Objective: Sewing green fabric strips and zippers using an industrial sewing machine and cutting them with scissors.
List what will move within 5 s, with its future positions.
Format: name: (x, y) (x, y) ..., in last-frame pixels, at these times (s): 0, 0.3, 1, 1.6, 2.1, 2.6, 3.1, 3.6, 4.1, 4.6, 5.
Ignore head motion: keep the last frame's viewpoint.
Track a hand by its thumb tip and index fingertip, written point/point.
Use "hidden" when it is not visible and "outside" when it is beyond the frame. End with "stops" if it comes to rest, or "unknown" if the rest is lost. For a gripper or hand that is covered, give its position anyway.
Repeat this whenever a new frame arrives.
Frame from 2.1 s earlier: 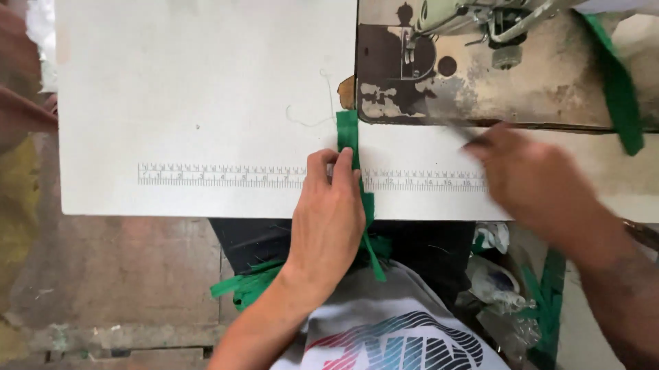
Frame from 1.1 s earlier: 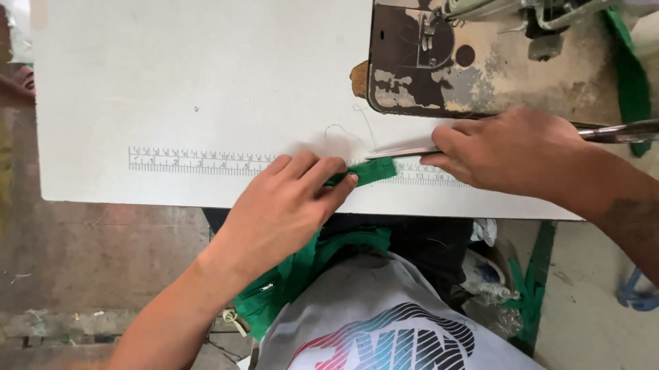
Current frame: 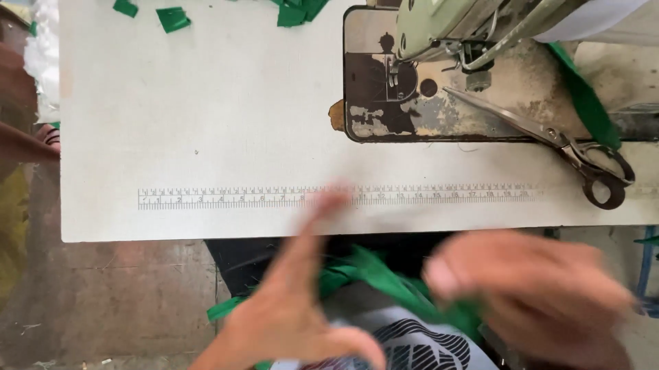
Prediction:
green zipper with fabric tab: (396, 286) (304, 228) (301, 156) (292, 159) (279, 165) (282, 166) (281, 173) (281, 173) (263, 173) (259, 171) (254, 173)
left hand: (385, 348)/(341, 226) (249, 197)/(257, 183) (388, 86)/(391, 72) (380, 195)/(390, 165) (382, 214)/(386, 169) (377, 225)/(392, 181) (391, 232)/(396, 177) (394, 233)/(392, 180) (394, 170)/(420, 158) (345, 181)/(358, 169) (371, 181)/(385, 173)

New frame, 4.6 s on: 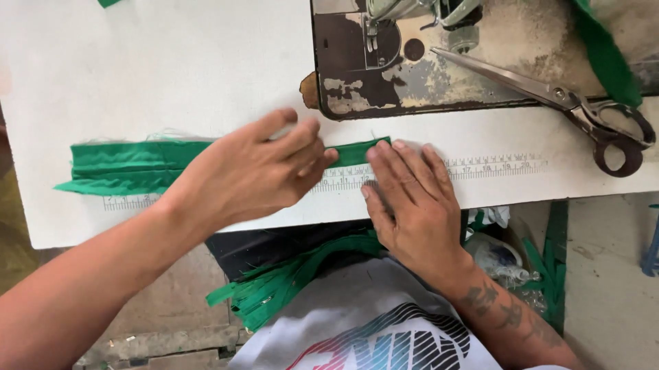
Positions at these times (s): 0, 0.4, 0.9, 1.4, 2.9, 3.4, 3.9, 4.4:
large metal scissors: (564, 99) (564, 99) (555, 108) (489, 251) (538, 106) (532, 61) stops
green zipper with fabric tab: (206, 162) (200, 165) (218, 193) (221, 192) (247, 218) (340, 193) (374, 199) (379, 201)
short green fabric strip: hidden hidden hidden hidden hidden (235, 58) (147, 68) (147, 68)
left hand: (308, 165)/(323, 150) (337, 164)/(354, 153) (345, 164)/(353, 148) (349, 159)/(353, 144) (346, 161)/(354, 144) (248, 87)/(242, 64) (382, 166)/(360, 144) (373, 170)/(360, 152)
right hand: (364, 185)/(369, 152) (365, 187)/(372, 144) (599, 174)/(593, 122) (544, 321)/(503, 259) (515, 173)/(536, 125) (364, 177)/(356, 118) (386, 91)/(381, 53) (371, 90)/(374, 80)

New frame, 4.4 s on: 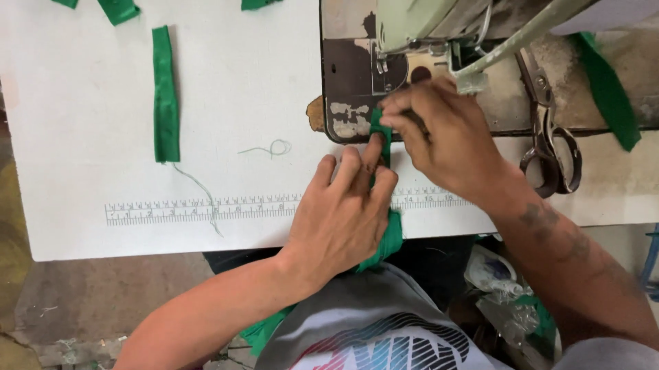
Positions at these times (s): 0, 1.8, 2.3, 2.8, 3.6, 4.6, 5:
green zipper with fabric tab: (389, 231) (374, 215) stops
left hand: (384, 199)/(373, 183) (385, 165)/(370, 126) (384, 163)/(375, 113) (372, 118)/(386, 96) (381, 101)/(375, 95) (375, 108)/(376, 102) (377, 104)/(370, 103)
right hand: (386, 122)/(390, 113) (396, 131)/(396, 107) (454, 47)/(452, 61) (388, 129)/(387, 108) (395, 109)/(390, 98) (394, 110)/(389, 106) (388, 115)/(394, 102)

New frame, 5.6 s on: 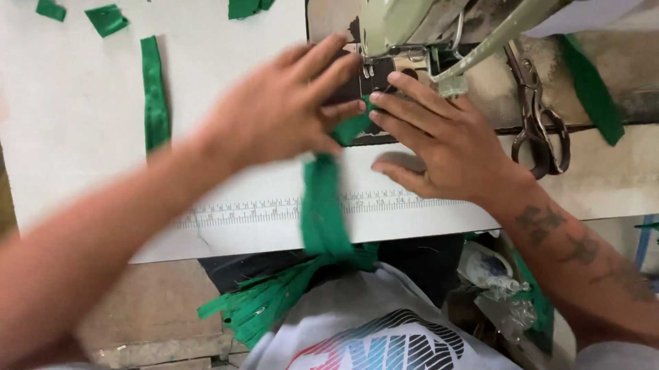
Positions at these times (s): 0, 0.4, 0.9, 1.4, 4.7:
green zipper with fabric tab: (323, 200) (235, 223) (223, 128) (224, 125) (219, 116)
left hand: (344, 156)/(371, 104) (313, 108)/(338, 83) (345, 140)/(357, 106) (341, 142)/(351, 111) (365, 136)/(363, 77)
right hand: (371, 165)/(371, 115) (355, 176)/(365, 116) (352, 172)/(363, 110) (353, 165)/(359, 107) outside

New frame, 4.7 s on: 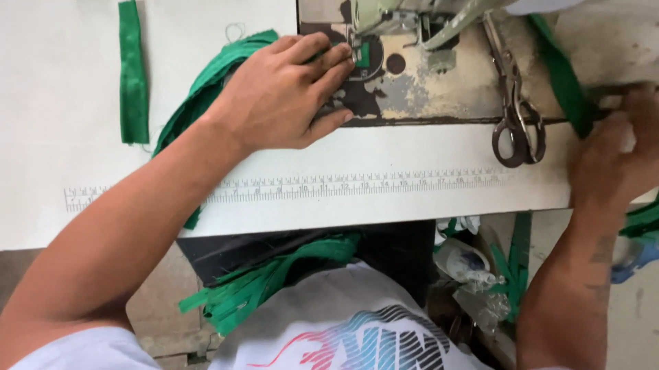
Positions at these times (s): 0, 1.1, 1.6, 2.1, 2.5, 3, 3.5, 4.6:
large metal scissors: (510, 90) (510, 90) (510, 90) (510, 90) (510, 127) (444, 183) (491, 193) (542, 133)
green zipper with fabric tab: (201, 92) (200, 143) (201, 145) (160, 68) (169, 98) (152, 100) (157, 105) (189, 143)
left hand: (350, 121)/(349, 61) (316, 4)/(316, 12) (319, 15)/(327, 1) outside (282, 175)/(291, 174) (284, 179)/(280, 180) (281, 180)/(279, 184) (346, 261)/(355, 243)

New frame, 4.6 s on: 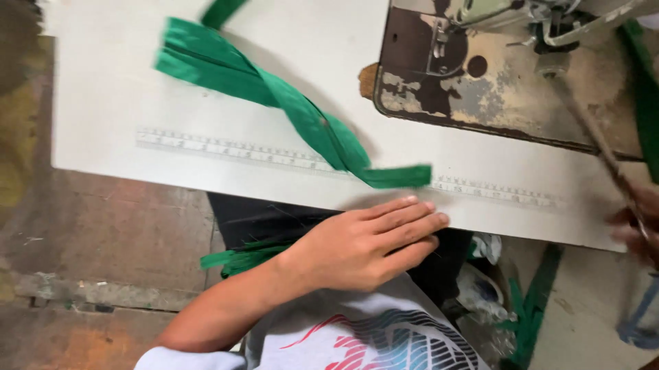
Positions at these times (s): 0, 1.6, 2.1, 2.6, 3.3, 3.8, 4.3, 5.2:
large metal scissors: (613, 170) (618, 151) (618, 151) (618, 151) (618, 151) (618, 151) (589, 114) (451, 160)
green zipper with fabric tab: (288, 103) outside outside hidden hidden hidden hidden hidden
short green fabric strip: (221, 10) (260, 49) (298, 62) (347, 78) (387, 155) (398, 166) (390, 166) (390, 166)
left hand: (416, 248)/(425, 234) (271, 148)/(258, 75) unknown
right hand: (627, 227)/(620, 188) outside outside outside (442, 87)/(469, 59) (532, 91)/(518, 75) (576, 86)/(604, 85) (431, 169)/(461, 179)

